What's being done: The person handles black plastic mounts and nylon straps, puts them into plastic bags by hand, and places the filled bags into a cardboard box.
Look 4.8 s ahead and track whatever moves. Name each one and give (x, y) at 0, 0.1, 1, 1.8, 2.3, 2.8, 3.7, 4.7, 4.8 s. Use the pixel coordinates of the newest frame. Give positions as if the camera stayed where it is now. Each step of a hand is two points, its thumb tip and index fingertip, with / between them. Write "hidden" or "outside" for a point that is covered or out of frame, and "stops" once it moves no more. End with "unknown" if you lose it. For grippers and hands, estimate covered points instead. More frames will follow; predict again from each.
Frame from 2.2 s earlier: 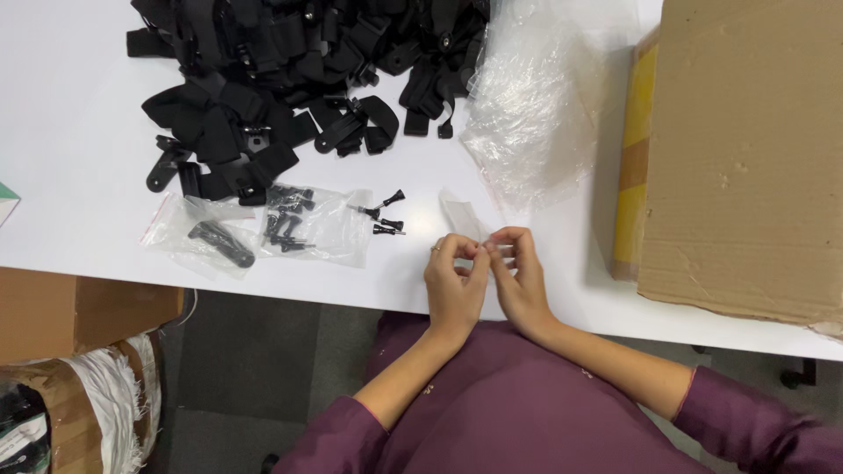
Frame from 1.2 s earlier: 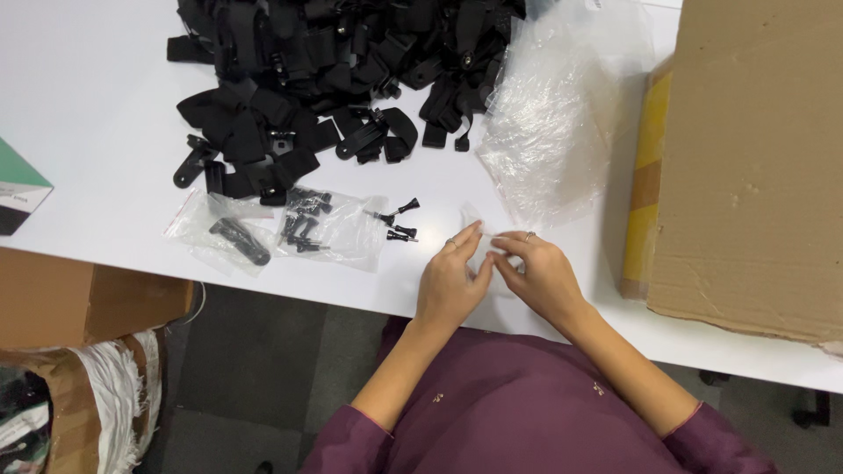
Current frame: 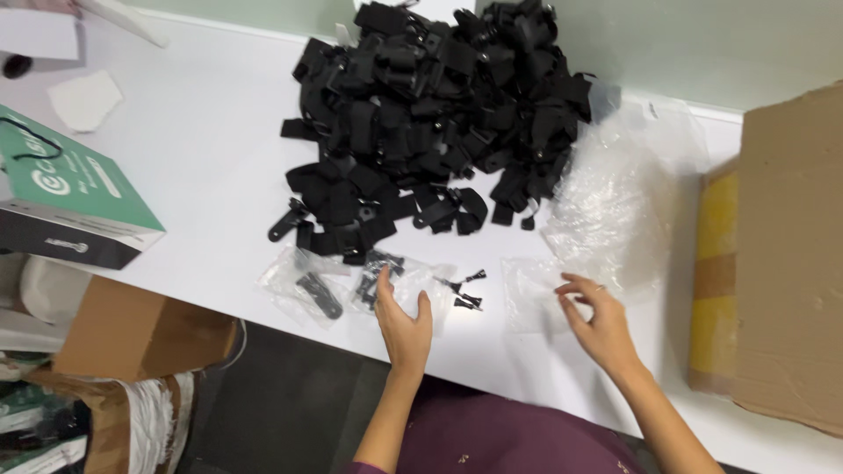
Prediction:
black strap with plastic mount: (342, 233) (342, 233) (351, 233) (372, 211) (514, 273) (560, 317) (574, 313) (586, 312) (584, 308)
black thumb screw: (470, 299) (470, 299) (473, 305) (519, 286) (580, 264) (593, 291) (625, 297) (620, 305) (621, 304)
left hand: (423, 295)/(386, 269) (413, 291)/(372, 264) (373, 257)/(343, 254) (373, 215)/(365, 203) (497, 269)/(512, 246) (536, 289)/(555, 262) (587, 305)/(581, 273) (601, 313)/(602, 294) (598, 315)/(597, 290)
right hand: (563, 297)/(559, 288) (535, 301)/(531, 288) (480, 314)/(481, 303) (529, 298)/(531, 284) (599, 284)/(600, 268) (607, 307)/(605, 296) (640, 314)/(635, 309) (626, 320)/(628, 296) (627, 321)/(629, 298)

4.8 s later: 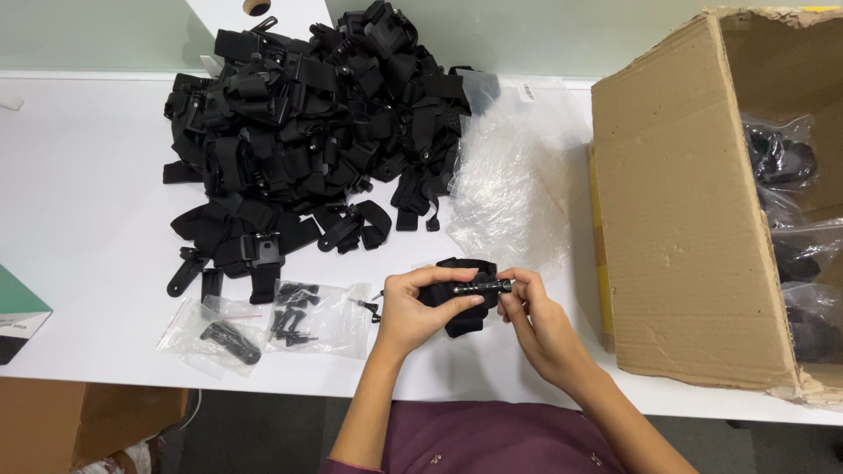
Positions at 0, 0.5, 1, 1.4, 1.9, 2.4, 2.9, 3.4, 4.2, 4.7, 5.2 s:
black strap with plastic mount: (466, 296) (461, 305) (460, 300) (455, 310) (457, 307) (458, 320) (459, 321) (462, 318) (465, 319) (475, 304) (480, 306)
black thumb screw: (494, 286) (493, 291) (485, 284) (490, 288) (487, 287) (494, 304) (498, 304) (498, 300) (499, 302) (501, 306) (504, 309)
left hand: (476, 301)/(471, 277) (472, 304)/(469, 277) (463, 301)/(457, 273) (469, 303)/(463, 276) (463, 301)/(459, 274) (472, 317)/(471, 290) (476, 316)/(474, 290) (476, 314)/(474, 286) (475, 308)/(477, 285) (486, 312)/(489, 289) (483, 311)/(499, 291)
right hand: (503, 300)/(502, 277) (502, 301)/(500, 285) (516, 289)/(514, 276) (508, 288)/(494, 280) (496, 309)/(505, 296) (505, 290)/(496, 293) (512, 291)/(509, 307) (513, 311)/(514, 287) (506, 309)/(512, 314) (516, 294)/(517, 327) (514, 304)/(537, 332)

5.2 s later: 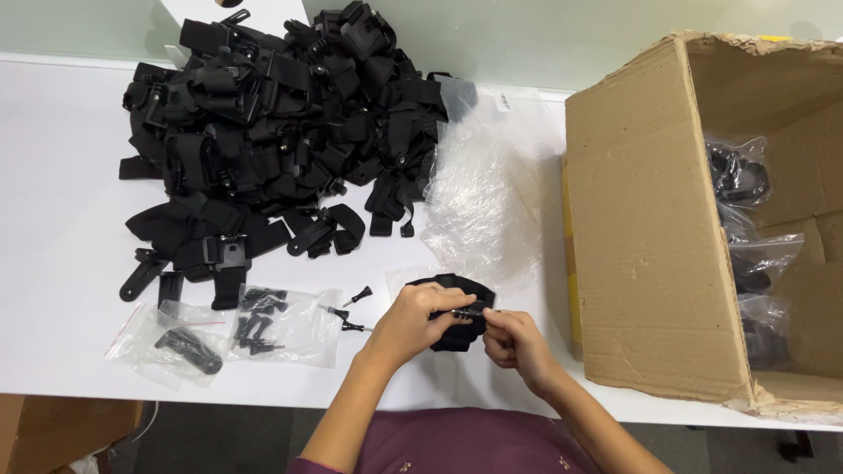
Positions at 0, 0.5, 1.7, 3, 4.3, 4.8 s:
black strap with plastic mount: (456, 311) (467, 303) (466, 326) (469, 293) (459, 299) (475, 305)
left hand: (458, 316)/(474, 296) (472, 320)/(481, 296) (482, 316)/(488, 306) (400, 264)/(417, 254) (433, 285)/(436, 282) (463, 299)/(456, 278)
right hand: (489, 309)/(511, 336) (504, 307)/(509, 337) (495, 310)/(488, 327) (495, 305)/(478, 291) (502, 301)/(474, 270) (490, 296)/(488, 274)

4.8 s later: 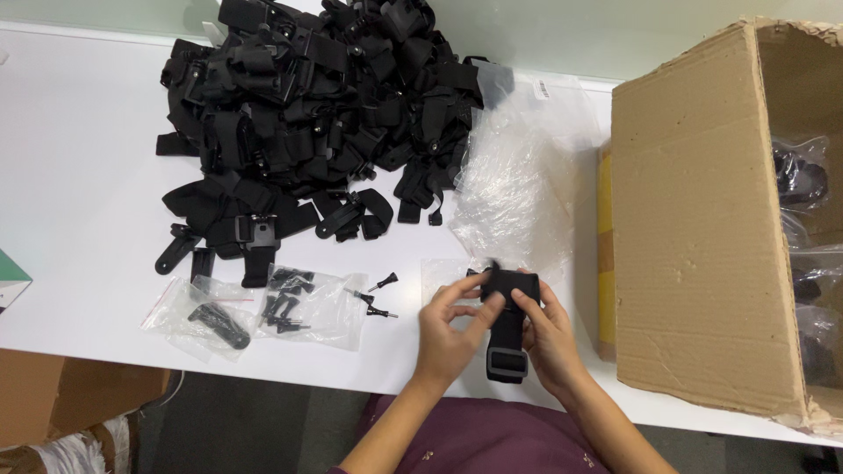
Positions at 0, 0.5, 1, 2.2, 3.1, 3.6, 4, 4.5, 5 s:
clear zip bag: (458, 290) (458, 290) (458, 290) (478, 307) (479, 325) (466, 316) (470, 323) (463, 316) (456, 325)
black strap with plastic mount: (507, 305) (496, 316) (516, 333) (563, 305) (505, 321) (478, 313) (484, 321) (458, 317) (452, 326)
left hand: (498, 299)/(491, 277) (502, 307)/(482, 286) (492, 349)/(517, 321) (510, 333)/(494, 260) (511, 365)/(498, 287) (503, 344)/(476, 274) (513, 353)/(487, 282) (488, 335)/(446, 267) (463, 300)/(456, 261)
right hand: (522, 297)/(519, 273) (530, 291)/(503, 274) (526, 296)/(504, 313) (596, 295)/(558, 296) (515, 300)/(515, 295) (484, 317)/(484, 286) (493, 317)/(488, 285) (466, 345)/(461, 306) (473, 349)/(453, 331)

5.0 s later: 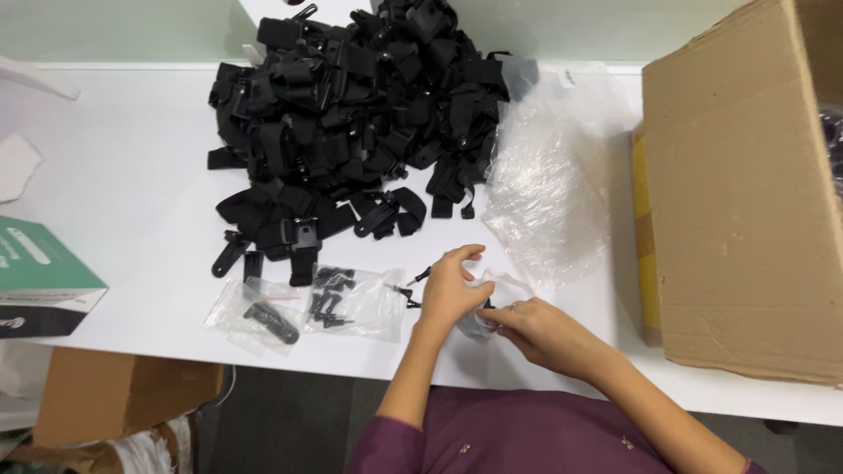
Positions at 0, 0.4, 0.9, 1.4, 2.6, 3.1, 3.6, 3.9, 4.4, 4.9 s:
clear zip bag: (485, 305) (493, 297) (483, 291) (500, 293) (491, 281) (492, 282) (497, 286) (496, 285) (500, 285) (503, 288)
black strap with plastic mount: (479, 312) (490, 295) (479, 292) (497, 290) (487, 284) (488, 286) (494, 290) (497, 289) (501, 287) (504, 292)
left hand: (489, 287)/(480, 249) (464, 281)/(464, 266) (447, 289)/(459, 271) (474, 313)/(461, 288) (457, 280)/(452, 263) (458, 280)/(453, 276) (473, 278)/(469, 278) (483, 281)/(477, 272) (495, 283)/(486, 271) (497, 279)/(490, 275)
right hand: (502, 333)/(481, 316) (526, 341)/(514, 311) (522, 303)/(530, 290) (551, 286)/(543, 273) (541, 280)/(541, 264) (536, 274)/(536, 270) (534, 276)/(533, 272) (533, 282)/(530, 271) (530, 283)/(530, 277) (522, 281)/(524, 272)

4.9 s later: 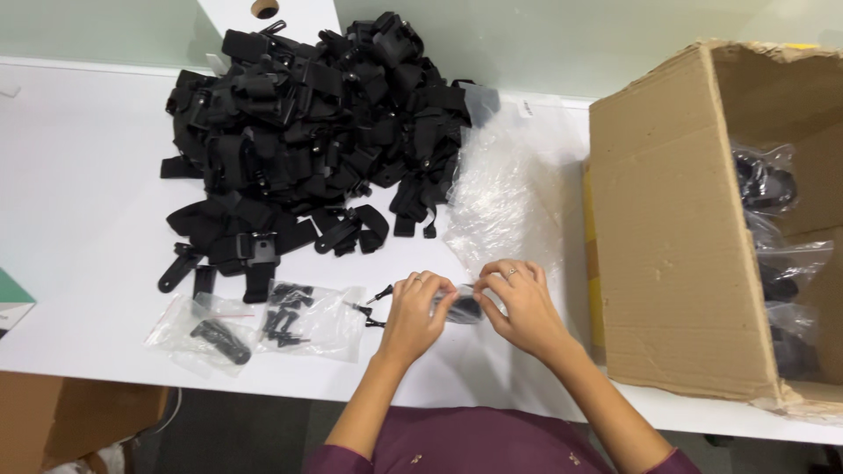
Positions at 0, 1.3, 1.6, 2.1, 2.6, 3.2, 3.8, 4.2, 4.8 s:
clear zip bag: (461, 304) (473, 287) (564, 318) outside outside (728, 298) (769, 298) stops
black strap with plastic mount: (462, 308) (465, 296) (555, 335) outside outside (739, 318) (768, 313) stops
left hand: (455, 295)/(449, 291) (471, 295)/(467, 280) (552, 314)/(565, 302) outside (742, 246)/(744, 180) (742, 253)/(736, 193) (689, 263)/(683, 217) (500, 303)/(487, 260) (456, 320)/(446, 279)
right hand: (479, 298)/(481, 289) (514, 294)/(490, 276) (604, 317)/(618, 309) outside outside (778, 331)/(743, 302) (815, 277)/(806, 227) (588, 362)/(585, 331) (498, 296)/(519, 262)

